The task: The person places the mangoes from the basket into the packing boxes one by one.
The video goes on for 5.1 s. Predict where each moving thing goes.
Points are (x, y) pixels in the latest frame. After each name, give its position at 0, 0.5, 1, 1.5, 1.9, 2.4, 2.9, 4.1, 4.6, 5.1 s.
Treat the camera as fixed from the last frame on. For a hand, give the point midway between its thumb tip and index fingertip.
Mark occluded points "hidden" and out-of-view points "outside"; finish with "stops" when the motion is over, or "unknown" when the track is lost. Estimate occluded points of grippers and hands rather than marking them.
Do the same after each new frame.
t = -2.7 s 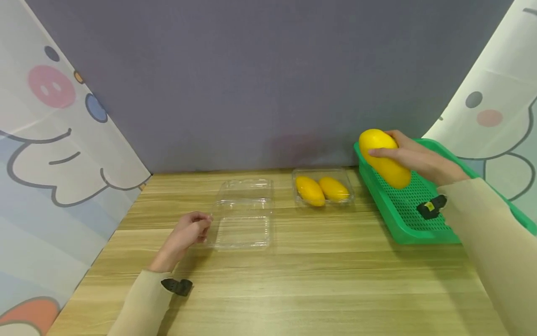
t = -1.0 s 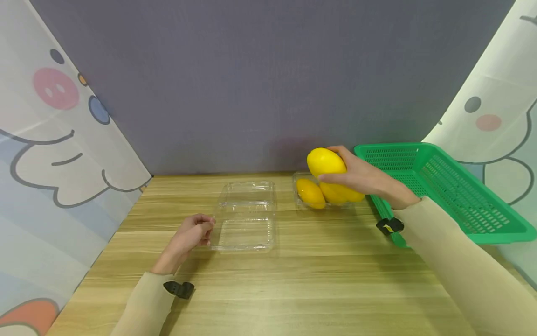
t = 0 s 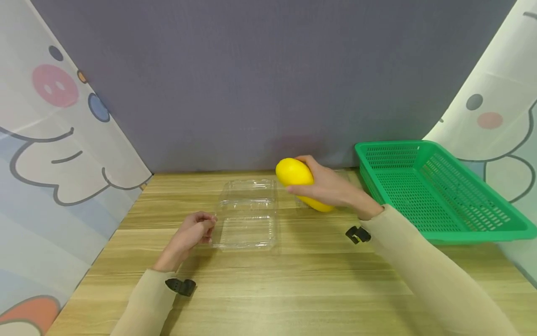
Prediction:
large yellow mango: (304, 184) (286, 185) (274, 191) (263, 197) (256, 204) (251, 210) (248, 218) (247, 228) stops
right hand: (291, 174) (273, 176) (259, 182) (247, 188) (239, 194) (233, 203) (230, 213) (231, 222) (231, 225) (244, 212)

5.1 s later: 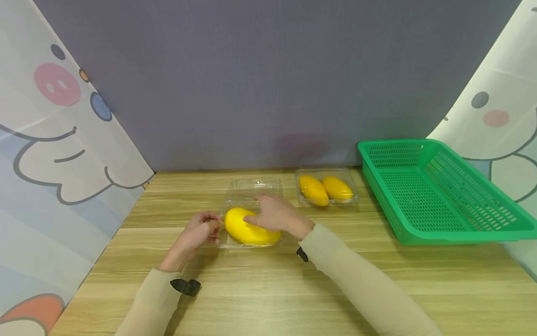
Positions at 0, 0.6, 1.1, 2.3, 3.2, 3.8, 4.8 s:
right hand: (246, 211) (267, 197) (271, 205) (272, 191) (276, 170) (279, 163) (281, 181)

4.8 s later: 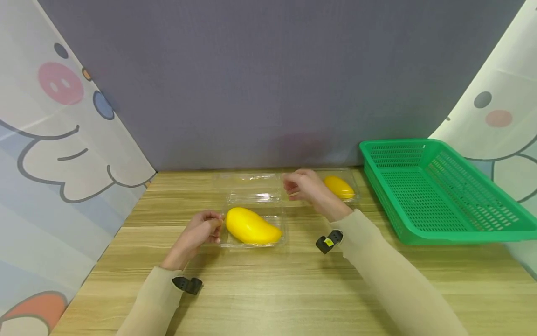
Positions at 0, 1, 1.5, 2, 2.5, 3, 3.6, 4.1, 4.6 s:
clear plastic clamshell box: (252, 213) (251, 221) stops
right hand: (283, 180) (285, 209) (284, 216) (284, 220) (283, 224) (283, 228) (283, 245) (281, 251) (282, 250)

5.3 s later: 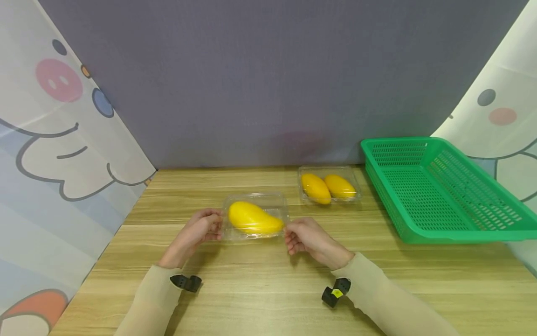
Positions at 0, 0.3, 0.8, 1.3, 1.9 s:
right hand: (284, 239) (285, 235) (285, 232) (285, 232) (284, 227)

